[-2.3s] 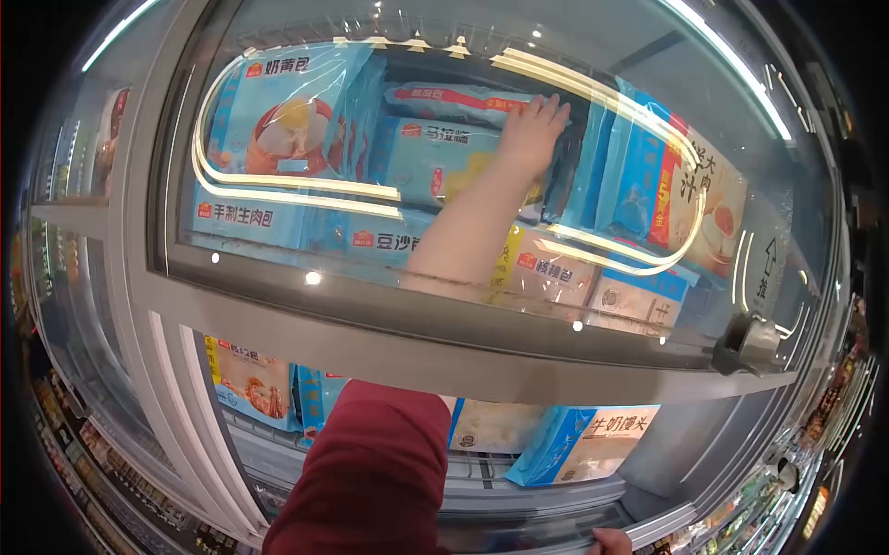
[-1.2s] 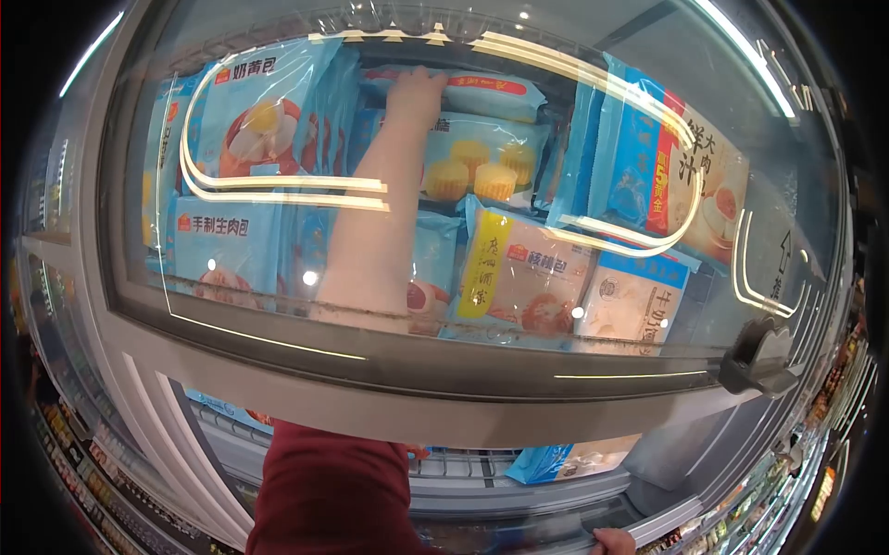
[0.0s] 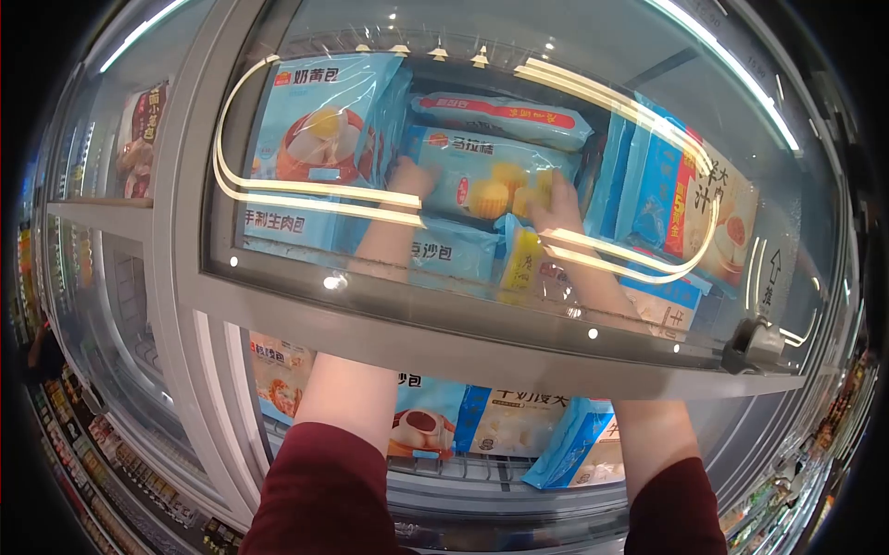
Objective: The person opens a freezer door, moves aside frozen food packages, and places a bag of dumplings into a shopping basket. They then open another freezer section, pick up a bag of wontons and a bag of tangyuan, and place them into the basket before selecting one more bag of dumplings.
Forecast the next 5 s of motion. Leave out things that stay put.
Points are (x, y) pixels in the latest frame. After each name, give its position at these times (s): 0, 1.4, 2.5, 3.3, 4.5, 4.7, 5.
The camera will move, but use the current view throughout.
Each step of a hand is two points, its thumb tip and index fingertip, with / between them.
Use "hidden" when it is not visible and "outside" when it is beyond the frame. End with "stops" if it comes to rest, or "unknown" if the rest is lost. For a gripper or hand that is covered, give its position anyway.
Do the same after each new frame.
sliding glass freezer lid: (514, 187) (514, 187) (514, 187) (514, 187) (591, 443) (579, 475) (568, 482)
left hand: (437, 167)/(400, 160) (435, 147)/(413, 158) (435, 156)/(406, 166) (504, 247)/(488, 232) outside outside outside
right hand: (543, 259)/(544, 244) (546, 191)/(537, 196) (551, 190)/(552, 185) (520, 361)/(518, 331) outside outside outside

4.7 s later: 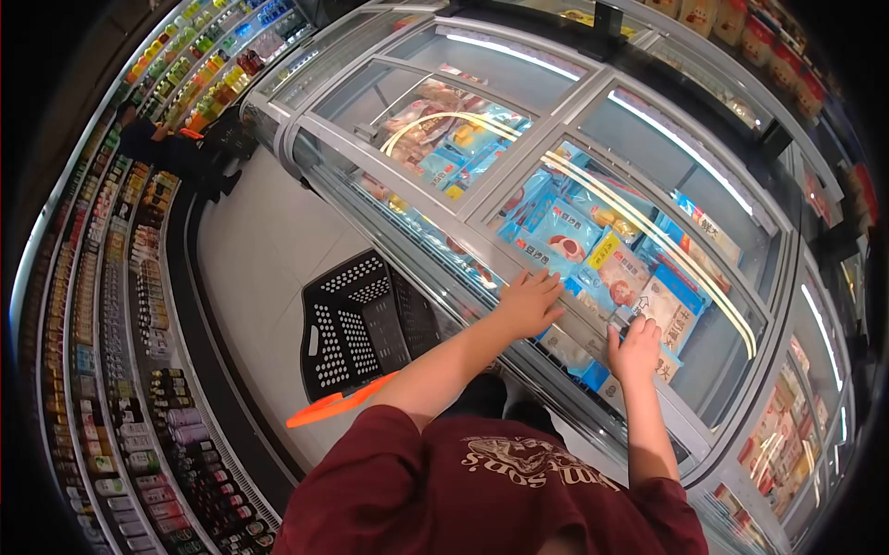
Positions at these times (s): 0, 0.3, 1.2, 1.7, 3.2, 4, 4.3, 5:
sliding glass freezer lid: (628, 264) (620, 271) (623, 232) stops
sliding glass freezer lid: (424, 132) (424, 132) (424, 132) (424, 132) (414, 121) (459, 74) (457, 74) (449, 79)
black shopping basket with orange handle: (364, 330) (364, 330) (328, 305) (293, 254) (284, 188) stops
left hand: (559, 313)/(560, 287) (396, 396)/(383, 357) (307, 394)/(308, 393) (281, 301)/(274, 303) (282, 162)/(287, 151) (407, 70)/(416, 58) (407, 70)/(414, 57) (390, 123)/(386, 124)
right hand: (612, 331)/(636, 324) (615, 329)/(639, 322) (330, 381)/(332, 368) (291, 280)/(297, 266) (381, 129)/(393, 114) (451, 74)/(460, 65) (451, 73)/(459, 64) (431, 127)/(446, 140)

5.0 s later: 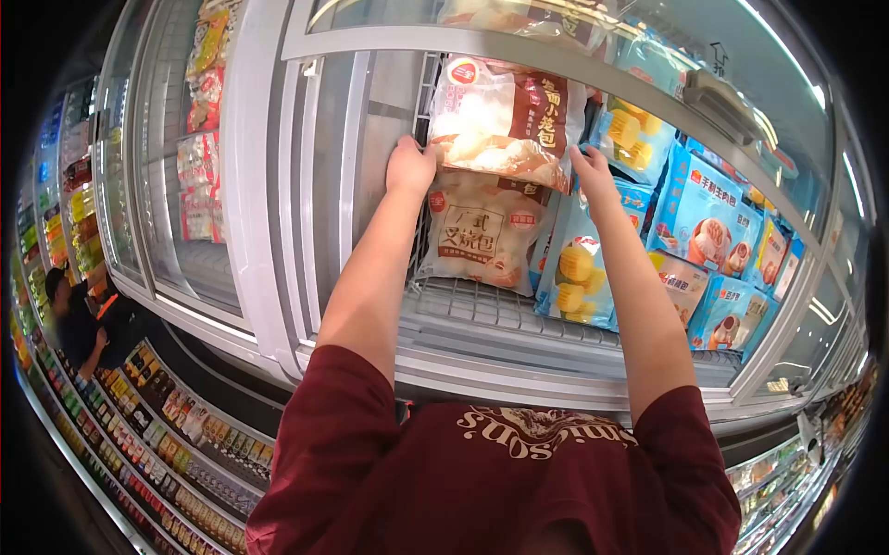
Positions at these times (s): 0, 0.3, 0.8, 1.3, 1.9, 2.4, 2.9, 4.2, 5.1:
white and brown bag of soup dumplings: (506, 122) (505, 121) (519, 131) (567, 251) (509, 146) (506, 136) (507, 143) (521, 228) (504, 152)
left hand: (430, 146)/(415, 148) (439, 155)/(411, 145) (466, 155)/(435, 140) (518, 181)/(530, 202) (469, 85)/(468, 93) (460, 77)/(454, 73) (481, 83)/(474, 77) (468, 133)/(515, 153) (472, 102)/(450, 86)
right hand: (570, 147)/(585, 148) (553, 153)/(557, 154) (565, 160)/(557, 155) (628, 270)/(609, 258) (560, 181)/(557, 177) (555, 170)/(573, 163) (552, 131)/(567, 120) (578, 222)/(526, 201) (564, 126)/(573, 129)

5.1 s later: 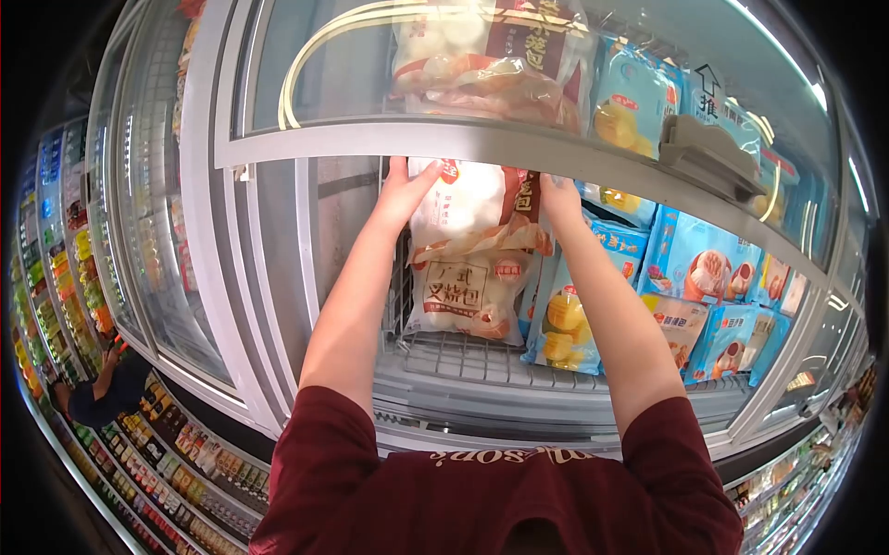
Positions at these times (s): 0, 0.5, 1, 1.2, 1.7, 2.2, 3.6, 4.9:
blue sponge cake pack: (622, 173) (622, 173) (631, 160) (633, 153) (622, 284) (593, 320) (599, 327) (599, 327)
blue pork bun pack: (697, 259) (697, 259) (697, 259) (697, 259) (697, 259) (697, 259) (697, 264) (725, 240)
left hand: (435, 161)/(414, 142) (423, 132)/(418, 140) (611, 191)/(583, 182) (600, 168)/(579, 157) (584, 347)/(566, 344) (562, 342)/(528, 316) (670, 240)/(658, 237) (694, 242)/(681, 240)
right hand: (541, 170)/(553, 170) (586, 258)/(597, 227) (634, 156)/(652, 145) (655, 142)/(654, 146) (642, 296)/(640, 286) (616, 353)/(622, 351) (724, 268)/(721, 273) (757, 254)/(751, 256)

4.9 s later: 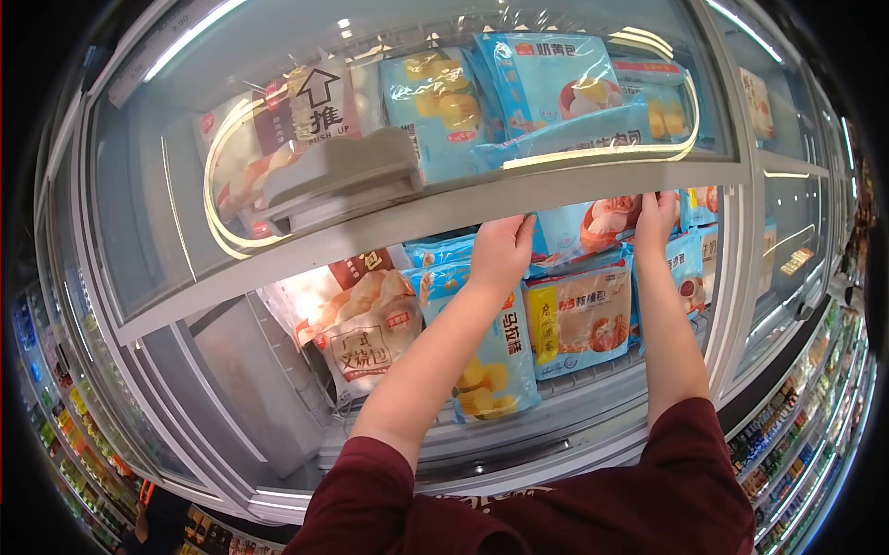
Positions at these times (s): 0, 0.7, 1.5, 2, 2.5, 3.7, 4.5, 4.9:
sliding glass freezer lid: (396, 125) (396, 125) (396, 125) (396, 125) (396, 125) (318, 44) (412, 313) (418, 341)
blue pork bun pack: (586, 194) (577, 227) stops
left hand: (536, 220)/(520, 226) (524, 220)/(509, 218) (528, 227)/(514, 230) (533, 228)/(515, 228) (528, 236)/(522, 218) (364, 525)/(330, 515) (363, 529)/(323, 532) (362, 529)/(331, 529)
right hand: (647, 184)/(643, 189) (621, 213)/(623, 209) (622, 209)/(623, 205) (633, 198)/(635, 197) (637, 216)/(642, 213) (261, 258)/(253, 224) (435, 532)/(438, 533) (460, 534)/(458, 544)

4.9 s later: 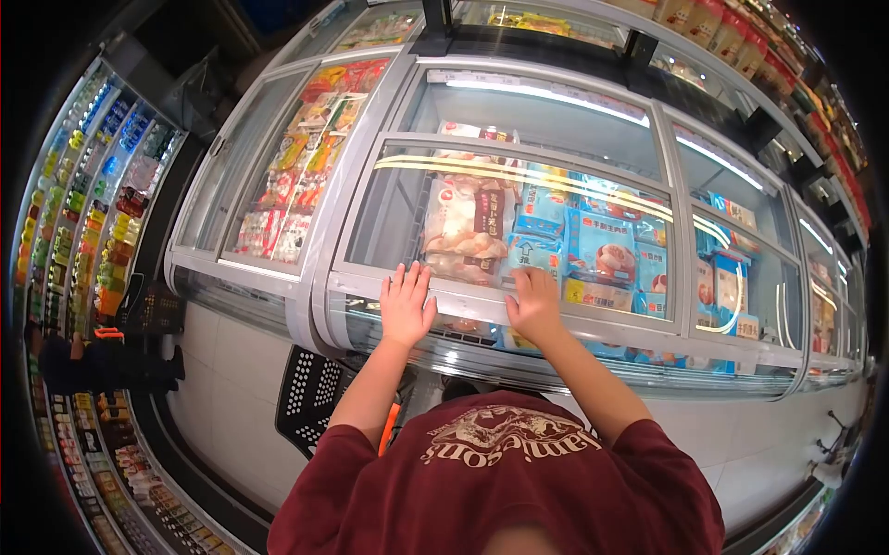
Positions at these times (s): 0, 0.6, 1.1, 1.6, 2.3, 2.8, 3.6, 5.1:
sliding glass freezer lid: (521, 229) (523, 211) stops
black shopping basket with orange handle: (322, 400) (322, 400) (331, 424) (298, 425) (233, 385) (187, 359) (168, 313) (209, 191)
left hand: (432, 300)/(427, 269) (341, 483)/(311, 472) (376, 498)/(367, 498) (334, 486)/(327, 486) (248, 430)/(246, 437) (185, 394)/(184, 400) (150, 361)/(147, 361) (173, 212)/(172, 210)
right hand: (513, 296)/(520, 276) (530, 307)/(538, 276) (527, 306)/(540, 278) (354, 492)/(324, 476) (256, 424)/(231, 417) (191, 389)/(176, 382) (154, 357)/(146, 352) (177, 211)/(180, 209)

